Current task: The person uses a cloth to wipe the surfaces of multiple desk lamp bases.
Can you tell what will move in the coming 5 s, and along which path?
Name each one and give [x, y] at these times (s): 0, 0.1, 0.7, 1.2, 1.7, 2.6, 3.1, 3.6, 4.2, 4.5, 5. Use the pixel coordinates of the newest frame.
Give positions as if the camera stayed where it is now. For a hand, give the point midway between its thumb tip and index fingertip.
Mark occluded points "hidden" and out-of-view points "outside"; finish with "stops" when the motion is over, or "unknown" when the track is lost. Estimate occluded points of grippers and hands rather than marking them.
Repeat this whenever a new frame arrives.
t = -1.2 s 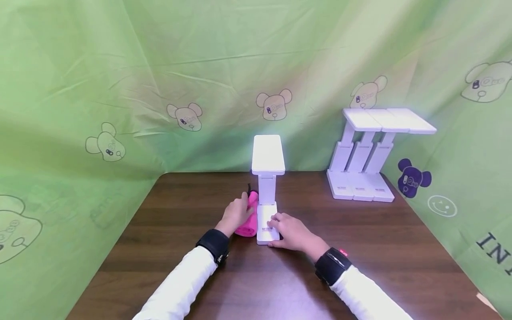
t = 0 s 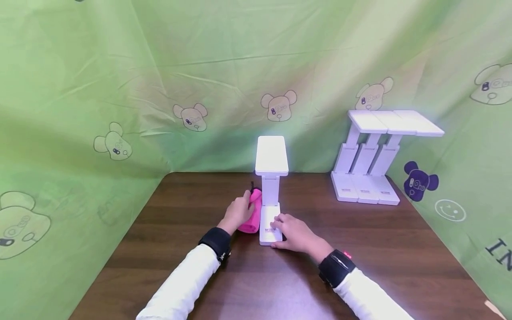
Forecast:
pink folded cloth: [253, 215] [254, 215] [251, 241] [246, 232] [253, 218] [249, 252] [249, 240] [238, 225] [238, 224] [235, 226] [233, 228]
white desk lamp: [270, 189] [271, 190] [270, 189] [270, 189] [270, 190] [270, 190] [270, 189] [270, 189] [277, 176] [289, 166] [311, 155]
left hand: [252, 203] [253, 204] [254, 224] [246, 222] [252, 206] [253, 237] [247, 228] [232, 216] [232, 216] [229, 218] [227, 220]
right hand: [272, 239] [272, 239] [272, 239] [272, 239] [272, 239] [272, 239] [272, 238] [263, 243] [275, 224] [289, 210] [312, 196]

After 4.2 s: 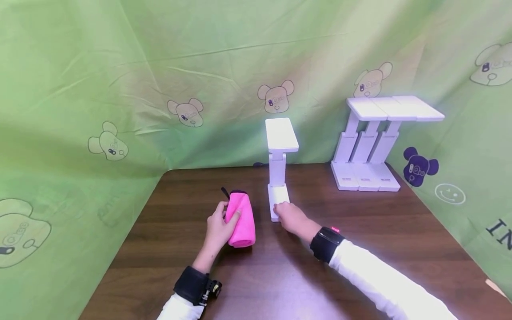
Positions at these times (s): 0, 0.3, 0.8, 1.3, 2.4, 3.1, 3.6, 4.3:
pink folded cloth: [241, 220] [238, 222] [235, 224] [239, 225] [262, 189] [270, 189] [275, 181] hidden
white desk lamp: [278, 170] [289, 158] [311, 147] [327, 146] stops
left hand: [234, 212] [231, 214] [229, 216] [233, 217] [249, 186] [251, 185] [259, 180] unknown
right hand: [278, 218] [291, 203] [313, 188] [324, 189] [275, 184] [285, 180] [292, 174] unknown

